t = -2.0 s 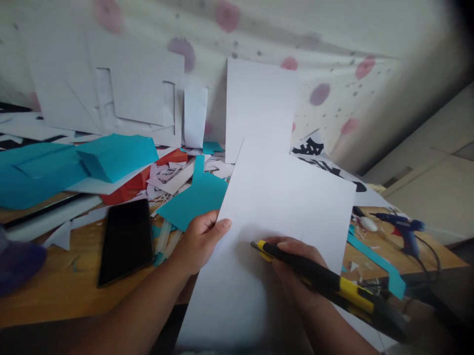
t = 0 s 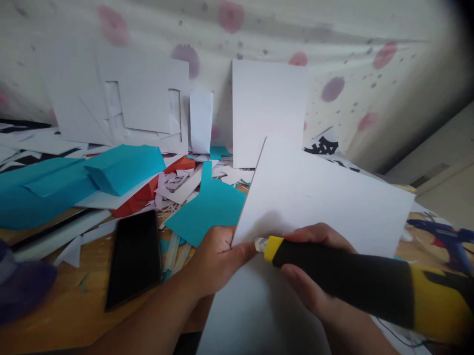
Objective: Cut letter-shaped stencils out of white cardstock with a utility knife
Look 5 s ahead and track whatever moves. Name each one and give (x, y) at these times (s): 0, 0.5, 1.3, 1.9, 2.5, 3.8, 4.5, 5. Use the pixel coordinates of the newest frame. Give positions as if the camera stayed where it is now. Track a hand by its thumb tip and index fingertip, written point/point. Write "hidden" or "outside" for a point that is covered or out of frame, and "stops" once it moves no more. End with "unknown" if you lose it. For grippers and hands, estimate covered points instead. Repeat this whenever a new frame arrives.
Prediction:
black and yellow utility knife: (367, 282) (374, 273) (388, 260) (385, 255) hidden (344, 308) (353, 315) (431, 343)
left hand: (264, 247)/(264, 248) (263, 247)/(263, 254) (260, 250)/(267, 253) (260, 249)/(266, 250) (259, 240)/(260, 236) (252, 231)/(253, 237) (253, 232)/(256, 233) (248, 230)/(249, 232)
right hand: (279, 264)/(290, 244) (294, 255)/(303, 241) (314, 246)/(316, 233) (313, 239)/(318, 231) unknown

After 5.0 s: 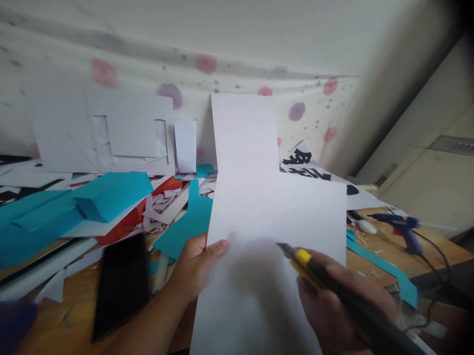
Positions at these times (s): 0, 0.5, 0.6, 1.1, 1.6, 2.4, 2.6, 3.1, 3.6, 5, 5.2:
white cardstock sheet with small slits: (274, 254) (274, 256) (275, 255) (267, 246) (263, 246) (261, 247) (260, 248) (261, 250) (260, 249) (259, 246) (256, 246)
black and yellow utility knife: (348, 301) (326, 288) (320, 286) (304, 252) (295, 251) (285, 268) (288, 274) (290, 300) (336, 275) (264, 161) (257, 159)
left hand: (228, 239)/(231, 242) (219, 261)/(217, 239) (219, 237)/(219, 218) (221, 217)/(221, 204) (221, 217)/(220, 202) (218, 215)/(219, 210) (218, 215)/(217, 209) (218, 215)/(217, 210) (216, 215)/(217, 208) (218, 214)/(222, 201) (218, 214)/(223, 202)
right hand: (310, 284)/(320, 265) (282, 262)/(278, 244) (279, 266)/(274, 248) (260, 222)/(263, 209) (253, 223)/(257, 209) (252, 231)/(253, 222) (253, 238)/(253, 230) (257, 260)/(255, 251) (288, 245)/(290, 231) (240, 184)/(243, 187) (235, 180)/(241, 187)

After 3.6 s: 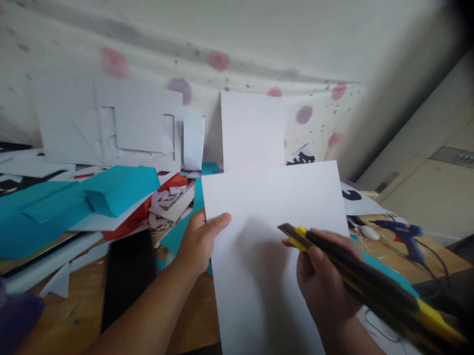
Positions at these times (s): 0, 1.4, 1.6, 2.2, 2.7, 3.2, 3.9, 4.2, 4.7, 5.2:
white cardstock sheet with small slits: (277, 250) (276, 247) (274, 247) (272, 248) (274, 248) (279, 249) (277, 242) stops
black and yellow utility knife: (359, 279) (288, 162) (281, 159) (276, 155) (280, 154) (336, 205) (341, 219) (342, 220) (346, 220) (354, 217)
left hand: (232, 213)/(231, 207) (234, 213)/(235, 200) (235, 213)/(237, 201) (236, 214)/(238, 201) (235, 214)/(236, 204) (237, 215)/(231, 198) (239, 218)/(236, 206) (238, 220)/(236, 210) (240, 221)/(236, 212) (241, 223)/(238, 215)
right hand: (306, 247)/(308, 233) (260, 183)/(264, 187) (255, 180)/(262, 187) (253, 172)/(257, 177) (257, 168)/(260, 170) (303, 208)/(310, 207) (283, 207)/(296, 211) (280, 206)/(297, 210) (285, 205)/(300, 210) (299, 199)/(311, 211)

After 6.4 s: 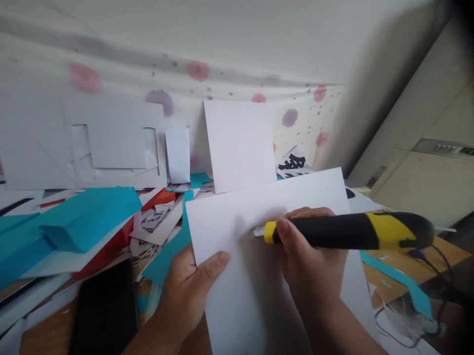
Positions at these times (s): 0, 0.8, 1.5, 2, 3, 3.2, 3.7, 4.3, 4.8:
black and yellow utility knife: (344, 231) (365, 214) (340, 307) (312, 317) (269, 322) (250, 316) (290, 316) (352, 261) (321, 212)
left hand: (229, 249)/(226, 232) (225, 239)/(223, 223) (225, 239)/(221, 226) (225, 245)/(220, 231) unknown
right hand: (276, 220)/(294, 225) (327, 217)/(312, 208) (270, 259)/(283, 236) (257, 264)/(270, 249) (240, 264)/(253, 256) (231, 265)/(247, 257) (249, 266)/(263, 252) (292, 243)/(288, 219) (275, 226)/(270, 213)

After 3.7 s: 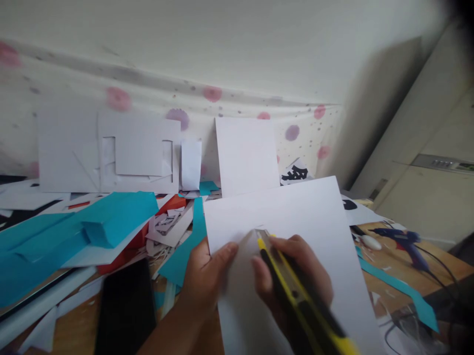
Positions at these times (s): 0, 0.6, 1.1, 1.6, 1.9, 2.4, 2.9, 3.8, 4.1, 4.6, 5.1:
black and yellow utility knife: (296, 296) (347, 256) (321, 215) (317, 220) (315, 215) (316, 214) (322, 215) (331, 216) (331, 222) (331, 214) (359, 211)
right hand: (261, 257)/(273, 246) (297, 242)/(293, 221) (282, 227)/(278, 215) (279, 230)/(273, 217) (281, 226)/(276, 215) (286, 226)/(282, 215) (293, 226)/(286, 216) (295, 226)/(295, 217) (294, 241)/(286, 217) (292, 231)/(286, 219) (334, 208)/(331, 201)

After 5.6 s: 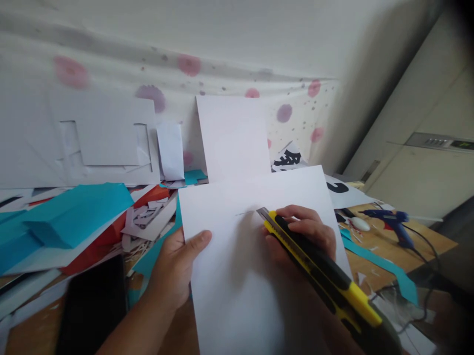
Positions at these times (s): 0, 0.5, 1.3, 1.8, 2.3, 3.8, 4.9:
white cardstock sheet with small slits: (262, 256) (260, 256) (263, 257) (264, 261) (266, 264) (267, 268) (201, 317)
black and yellow utility knife: (318, 268) (311, 266) (305, 278) (316, 310) outside outside hidden
left hand: (215, 229)/(211, 215) (214, 230)/(213, 218) (213, 232)/(210, 220) (216, 231)/(212, 219) (215, 232)/(211, 221) (184, 214)/(185, 203) unknown
right hand: (270, 235)/(291, 232) (267, 235)/(282, 233) (265, 247)/(280, 240) (273, 274)/(288, 268) (286, 330)/(300, 326) (413, 264)/(405, 250) unknown

